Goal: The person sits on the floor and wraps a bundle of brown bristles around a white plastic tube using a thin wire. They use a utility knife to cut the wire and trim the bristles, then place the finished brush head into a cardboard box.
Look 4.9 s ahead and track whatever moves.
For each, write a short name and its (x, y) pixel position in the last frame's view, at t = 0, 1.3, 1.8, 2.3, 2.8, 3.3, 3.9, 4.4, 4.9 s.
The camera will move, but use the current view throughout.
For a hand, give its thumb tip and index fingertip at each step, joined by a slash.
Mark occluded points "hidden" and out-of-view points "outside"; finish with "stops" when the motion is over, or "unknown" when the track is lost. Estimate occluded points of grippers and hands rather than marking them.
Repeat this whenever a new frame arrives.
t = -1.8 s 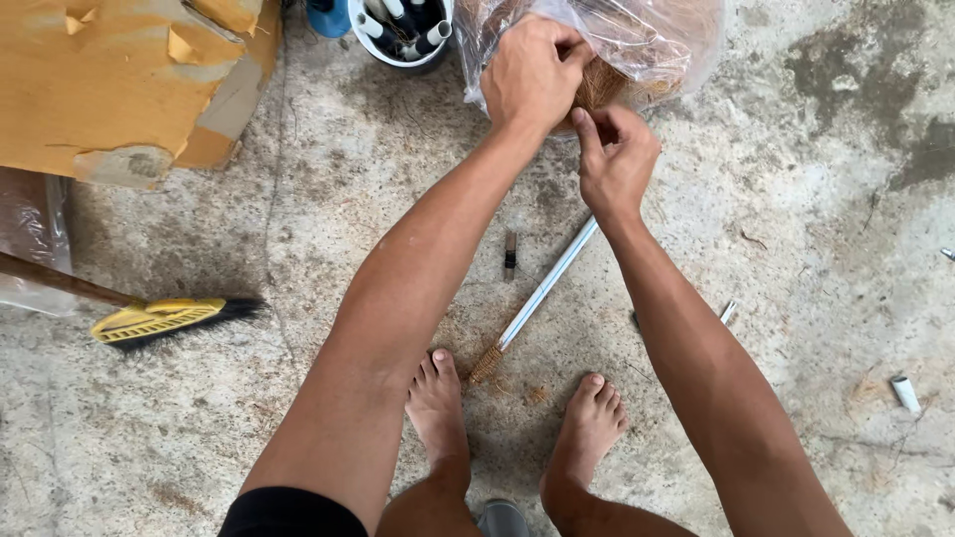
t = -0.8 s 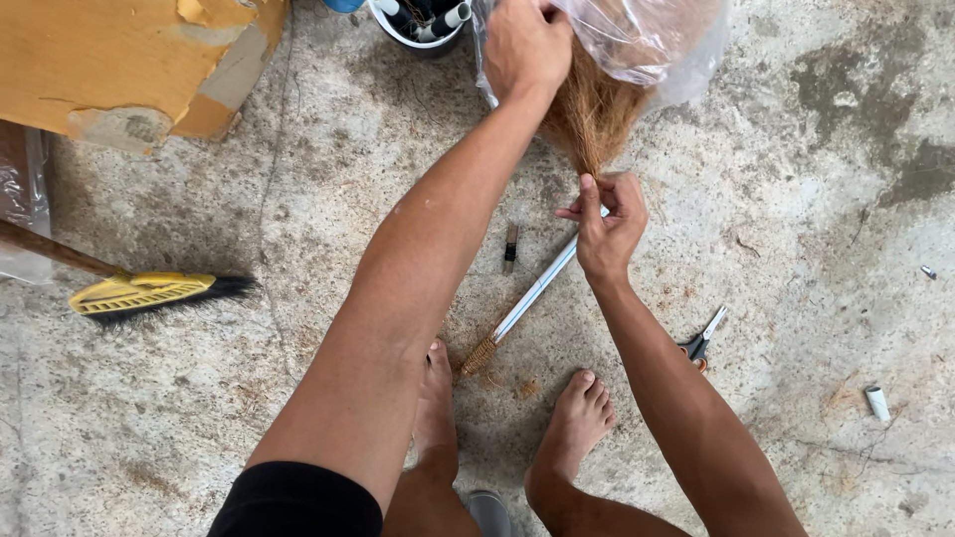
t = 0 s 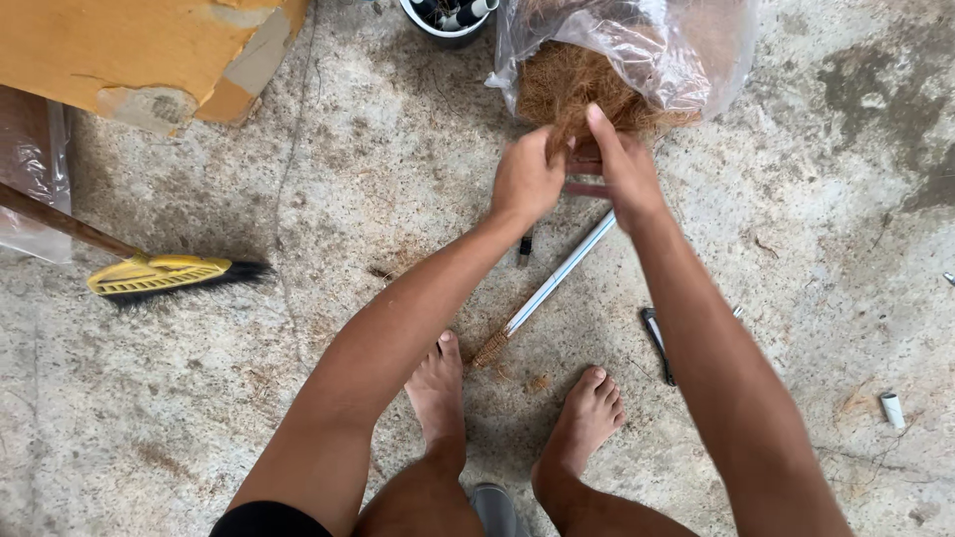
bundle of brown coconut fibers: (567, 119) (485, 231) (558, 208) (517, 300) (582, 294) outside hidden outside outside
left hand: (561, 156)/(565, 138) (465, 292)/(484, 292) (552, 253)/(554, 253) (521, 280)/(527, 290) (567, 300)/(564, 251) outside unknown
right hand: (593, 116)/(577, 143) (643, 157)/(619, 168) (559, 191)/(547, 192) (663, 119)/(690, 104) (636, 314)/(624, 278) outside unknown

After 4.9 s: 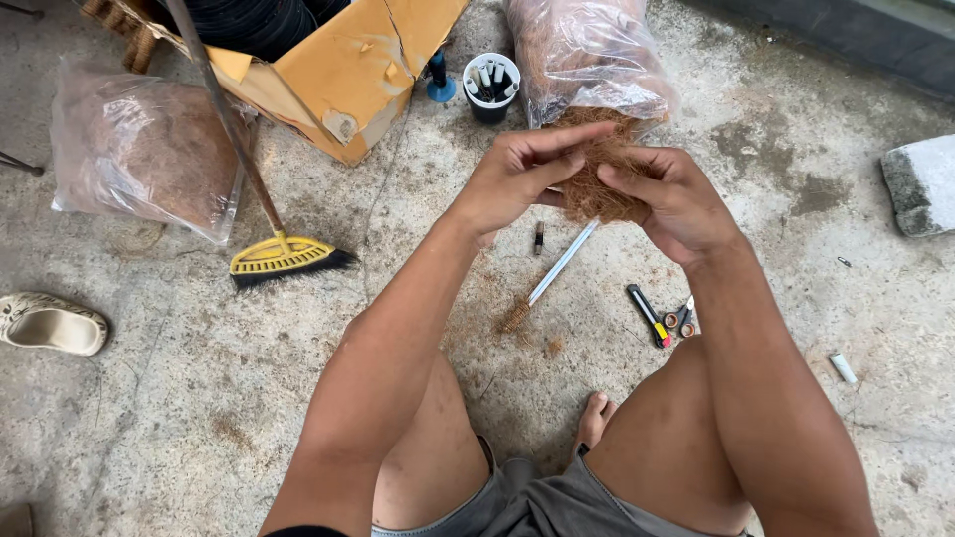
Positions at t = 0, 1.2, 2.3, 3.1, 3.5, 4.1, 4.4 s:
bundle of brown coconut fibers: (601, 182) (582, 132) (590, 162) (569, 142) (564, 132) (577, 145) (581, 137)
left hand: (586, 162)/(608, 132) (585, 119)/(605, 119) (590, 143)/(598, 114) (573, 130)/(589, 116) (560, 117)/(574, 100) (582, 129)/(589, 135) (585, 116)/(592, 115)
right hand: (606, 173)/(590, 160) (588, 150)/(573, 151) (592, 176)/(584, 153) (577, 166)/(574, 150) (589, 150)/(590, 138) (593, 136)/(593, 134) (608, 114)/(605, 113)

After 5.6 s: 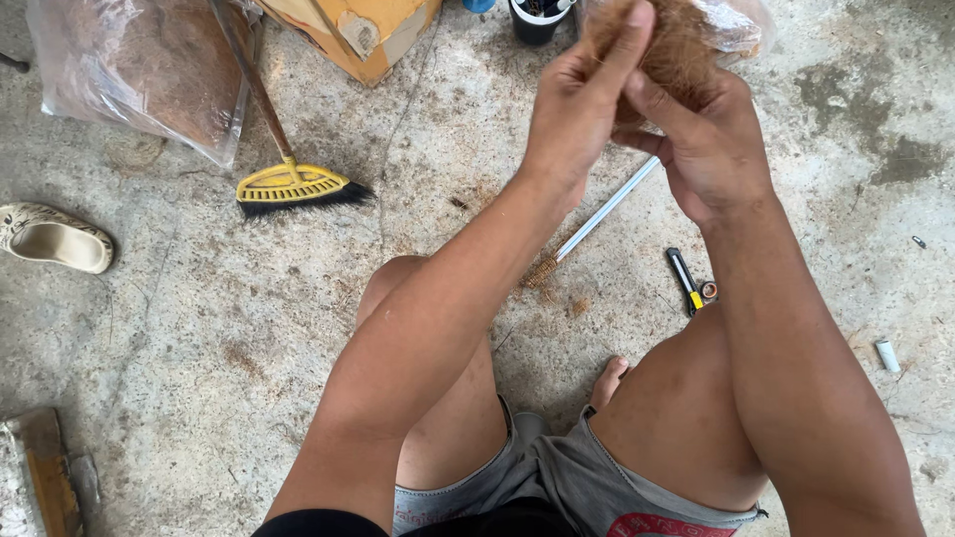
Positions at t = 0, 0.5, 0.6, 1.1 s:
bundle of brown coconut fibers: (660, 57) (655, 89) (651, 79) (663, 96)
left hand: (634, 30)/(649, 60) (649, 63)/(650, 46) (642, 49)/(649, 27) (662, 78)/(672, 33)
right hand: (637, 84)/(634, 67) (660, 98)/(658, 72) (671, 85)/(668, 51) (650, 92)/(637, 74)

